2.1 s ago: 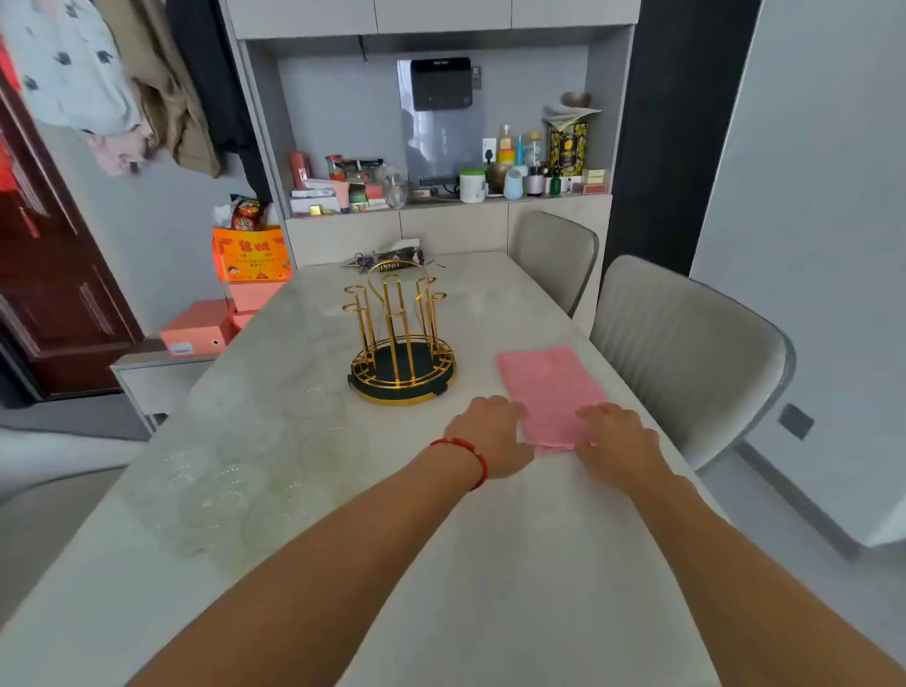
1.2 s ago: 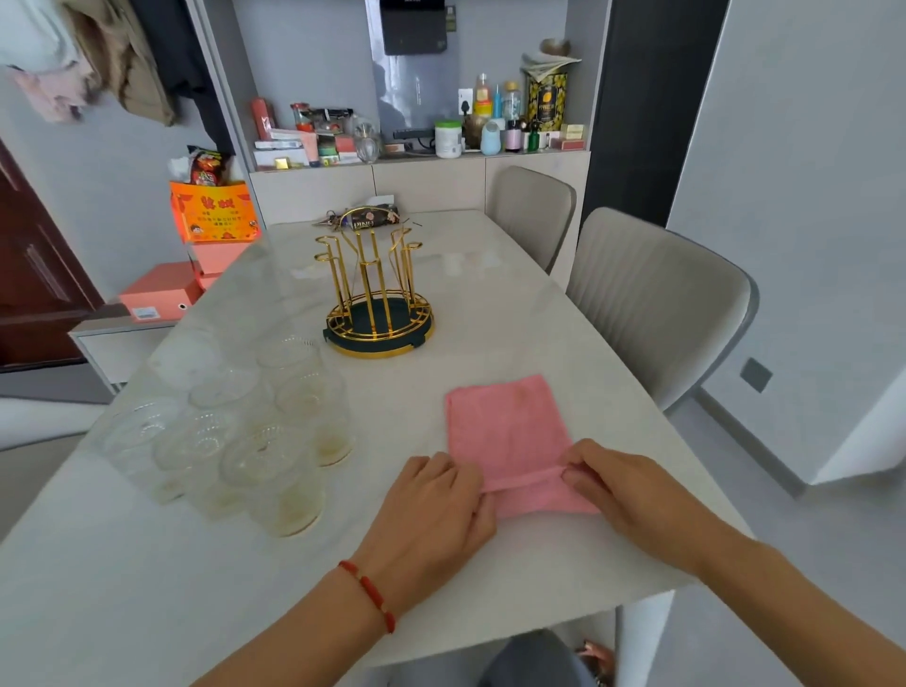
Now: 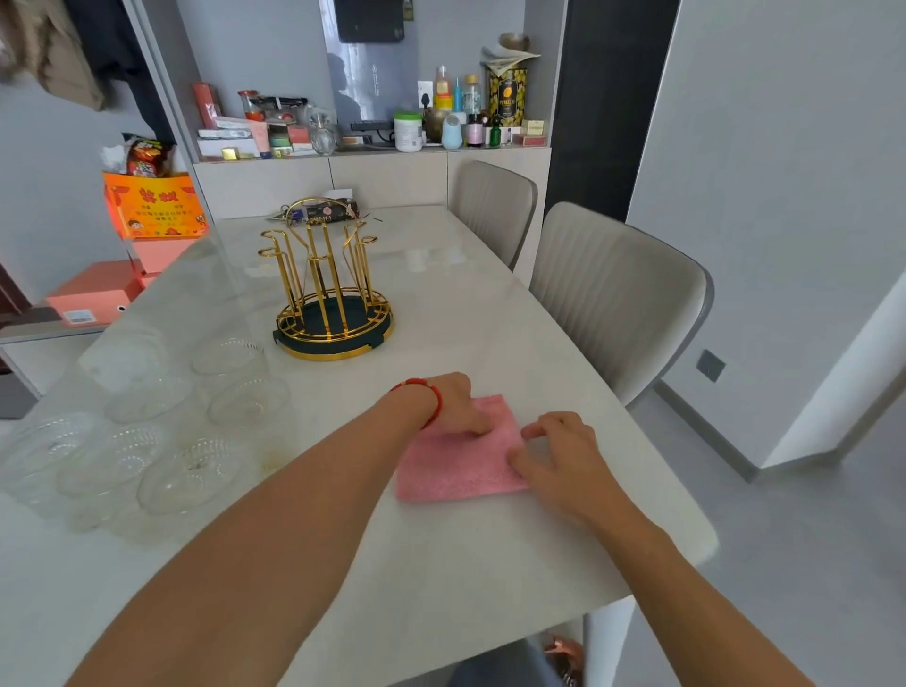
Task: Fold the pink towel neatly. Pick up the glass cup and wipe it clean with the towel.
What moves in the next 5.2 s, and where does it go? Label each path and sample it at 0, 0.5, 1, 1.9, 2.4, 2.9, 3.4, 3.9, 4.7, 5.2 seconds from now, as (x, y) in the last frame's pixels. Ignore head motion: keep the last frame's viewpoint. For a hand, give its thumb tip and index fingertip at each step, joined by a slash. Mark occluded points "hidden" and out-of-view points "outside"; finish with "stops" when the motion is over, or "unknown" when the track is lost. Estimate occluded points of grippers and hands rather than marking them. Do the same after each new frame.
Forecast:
pink towel: (460, 456) (429, 451) (382, 446) (419, 465) (425, 457) (432, 368) (440, 394) (446, 400) (456, 380) (455, 383)
clear ribbed glass cup: (201, 492) (201, 492) (201, 492) (201, 492) (273, 480) (401, 356) (411, 365) (418, 376) (418, 368) (423, 365)
left hand: (493, 423)/(464, 412) (415, 418)/(403, 389) (375, 384)/(390, 384) (236, 544)/(140, 517) (319, 497)/(259, 472) (419, 373)/(385, 335) (409, 370)/(399, 343) (389, 368)/(395, 386) (413, 375)/(406, 395) (416, 374)/(424, 404)
right hand: (513, 452)/(520, 436) (467, 395)/(464, 369) (432, 372)/(398, 437) (464, 383)/(405, 410) (461, 410)/(461, 417) (441, 311)/(420, 303) (456, 332)/(413, 348) (464, 342)/(420, 354) (478, 342)/(436, 345) (474, 344)/(432, 351)

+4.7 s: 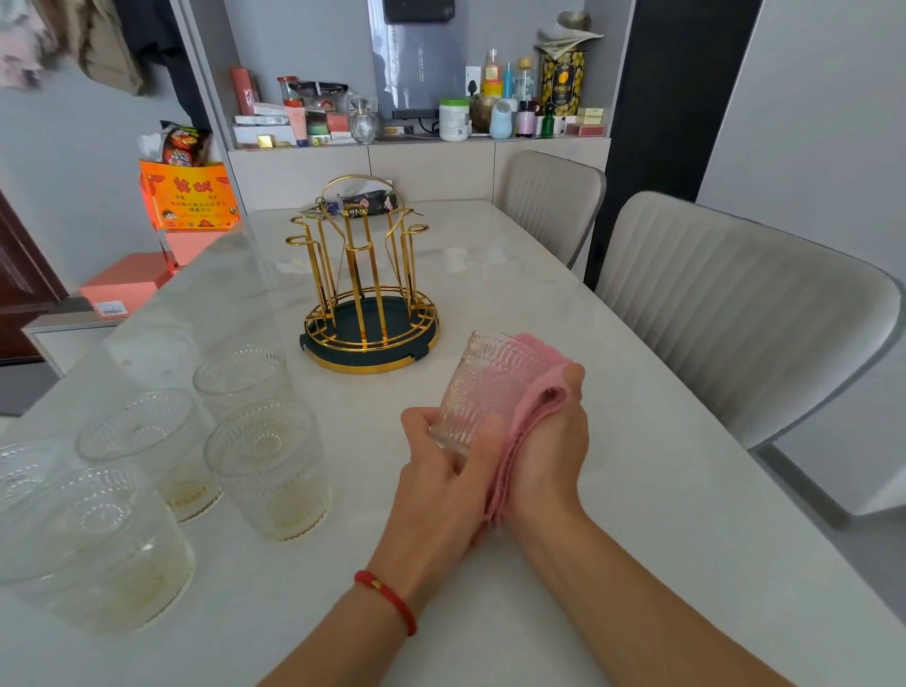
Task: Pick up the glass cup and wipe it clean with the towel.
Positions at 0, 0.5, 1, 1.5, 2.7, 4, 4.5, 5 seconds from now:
pink towel: (532, 411) (530, 413) (548, 414) (543, 425) (544, 436) (591, 380) (478, 407) (462, 493)
clear ribbed glass cup: (484, 394) (490, 391) (501, 394) (498, 400) (501, 398) (487, 430) (421, 422) (445, 470)
left hand: (484, 406)/(467, 428) (490, 406)/(490, 442) (497, 408)/(496, 449) (495, 418)/(491, 462) (447, 400)/(500, 477) (434, 409)/(471, 475) (376, 394)/(428, 445) (401, 394)/(408, 451)
right hand: (566, 361)/(505, 362) (558, 363)/(498, 369) (573, 360)/(504, 359) (568, 364)/(497, 363) (545, 389)/(486, 380) (623, 366)/(582, 338) (437, 476)/(437, 389) (416, 549)/(371, 490)

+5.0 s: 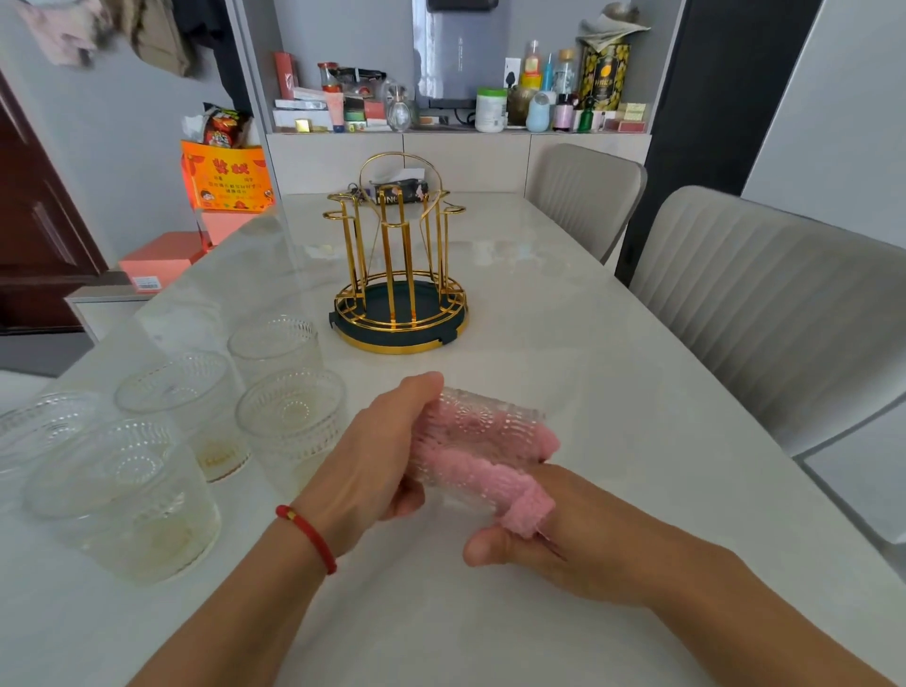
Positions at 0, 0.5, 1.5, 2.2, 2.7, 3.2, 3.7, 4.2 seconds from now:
pink towel: (495, 470) (507, 483) (512, 486) (505, 490) (512, 482) (530, 477) (541, 470) (526, 475)
clear ribbed glass cup: (477, 446) (480, 442) (487, 452) (487, 445) (490, 453) (490, 441) (497, 432) (491, 441)
left hand: (434, 369)/(438, 427) (430, 376)/(434, 426) (445, 383)/(484, 417) (433, 378)/(480, 395) (449, 390)/(492, 406) (446, 395)/(486, 393) (448, 389)/(491, 372) (429, 389)/(475, 363)
right hand: (446, 522)/(402, 460) (587, 427)/(484, 560) (526, 443)/(534, 559) (549, 414)/(515, 553) (551, 425)/(549, 547) (566, 378)/(536, 535) (589, 373)/(483, 496) (579, 375)/(478, 454)

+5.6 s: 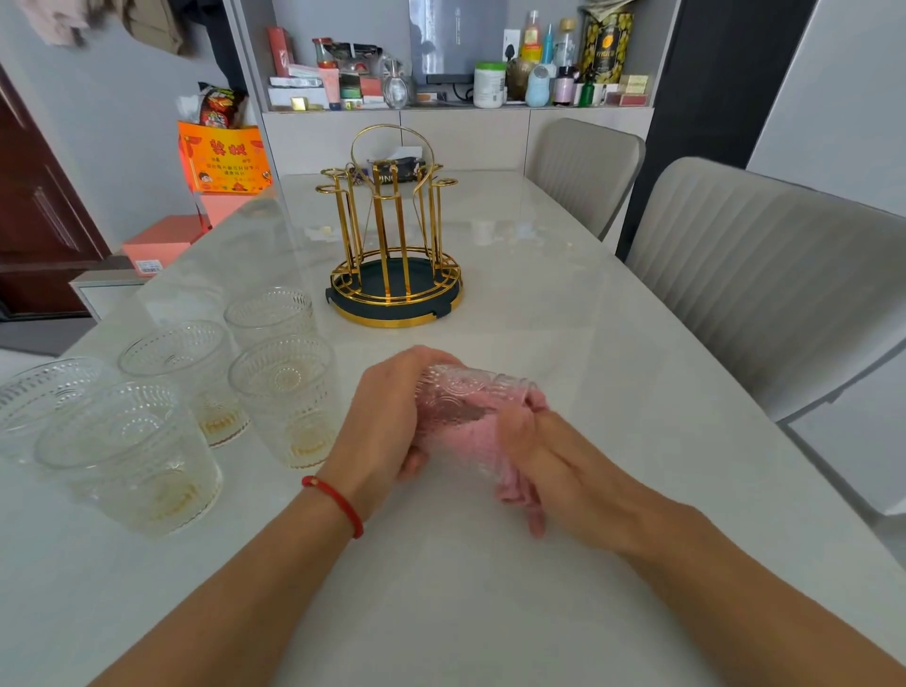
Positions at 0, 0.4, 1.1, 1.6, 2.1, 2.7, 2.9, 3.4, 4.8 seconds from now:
pink towel: (493, 446) (501, 432) (676, 320) (547, 367) (551, 423) (532, 427) (552, 405) (572, 398) (569, 405)
clear ribbed glass cup: (474, 416) (468, 409) (472, 382) (469, 378) (480, 392) (486, 392) (501, 394) (515, 384) (520, 388)
left hand: (425, 354)/(466, 373) (435, 360)/(470, 365) (438, 346)/(464, 344) (430, 338)/(471, 354) (438, 345)/(468, 351) (442, 345)/(456, 389) (452, 346)/(448, 403) (480, 335)/(477, 400) (471, 332)/(499, 416)
right hand: (516, 369)/(503, 487) (525, 356)/(515, 482) (791, 280)/(738, 300) (596, 316)/(528, 325) (517, 389)/(498, 400) (535, 382)/(540, 421) (550, 382)/(555, 407) (565, 372)/(578, 397) (572, 366)/(591, 400)

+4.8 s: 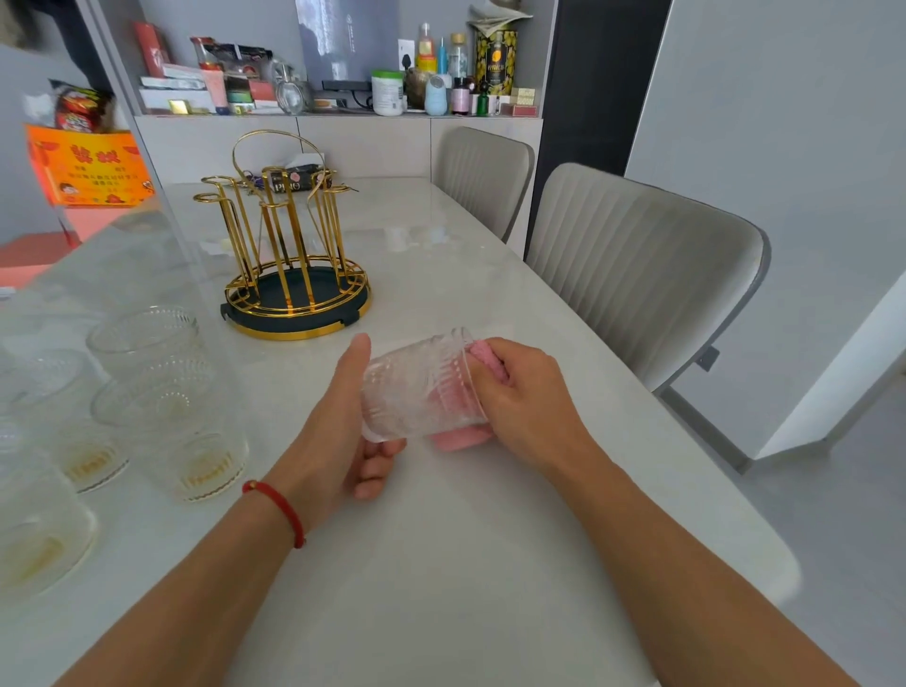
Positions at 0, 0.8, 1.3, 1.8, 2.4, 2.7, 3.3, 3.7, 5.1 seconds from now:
pink towel: (470, 397) (466, 392) (473, 392) (482, 377) (480, 390) (478, 385) (475, 376) (469, 376) (515, 344)
clear ribbed glass cup: (422, 385) (404, 388) (417, 381) (426, 387) (421, 378) (424, 384) (418, 395) (417, 396) (381, 363)
left hand: (368, 335)/(405, 415) (358, 336)/(382, 413) (362, 336)/(377, 405) (378, 343)/(370, 415) (357, 338)/(370, 406) (365, 340)/(402, 406) (377, 362)/(360, 415) (378, 352)/(363, 415) (394, 316)/(373, 311)
right hand: (468, 359)/(489, 389) (452, 354)/(466, 375) (462, 363)/(474, 381) (465, 356)/(471, 357) (468, 360)/(471, 367) (471, 349)/(471, 356) (454, 358)/(458, 343) (450, 354)/(459, 343) (508, 337)/(506, 340)

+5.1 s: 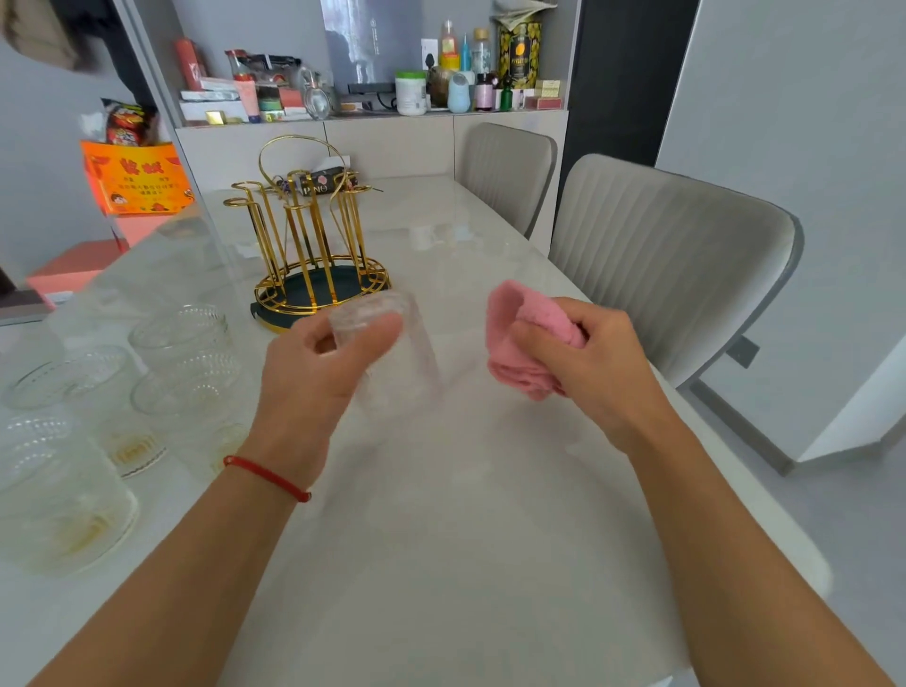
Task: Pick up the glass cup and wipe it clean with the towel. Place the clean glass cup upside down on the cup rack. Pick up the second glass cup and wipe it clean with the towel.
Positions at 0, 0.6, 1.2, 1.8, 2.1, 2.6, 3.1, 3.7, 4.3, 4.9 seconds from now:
pink towel: (527, 337) (512, 325) (465, 312) (359, 289) (359, 303) (366, 317) (368, 314) (373, 362) (384, 376) (379, 378)
clear ribbed glass cup: (386, 354) (459, 328) (382, 249) (249, 62) (254, 83) (297, 176) stops
clear ribbed glass cup: (198, 414) (198, 414) (198, 414) (198, 414) (198, 414) (198, 414) (198, 414) (198, 414) (339, 334) (341, 335)
left hand: (403, 309)/(386, 306) (503, 347)/(465, 301) (409, 214)/(375, 233) outside/(211, 28) (274, 29)/(225, 59) (311, 157)/(289, 163) (269, 157)/(255, 171) (220, 465)/(269, 352) (360, 348)/(351, 228) (353, 333)/(306, 281)
right hand: (520, 331)/(518, 334) (507, 317)/(473, 304) (483, 269)/(455, 267) (396, 252)/(361, 246) (404, 264)/(356, 266) (412, 270)/(367, 281) (406, 261)/(370, 275) (405, 343)/(395, 354) (416, 300)/(349, 295) (379, 299)/(356, 291)

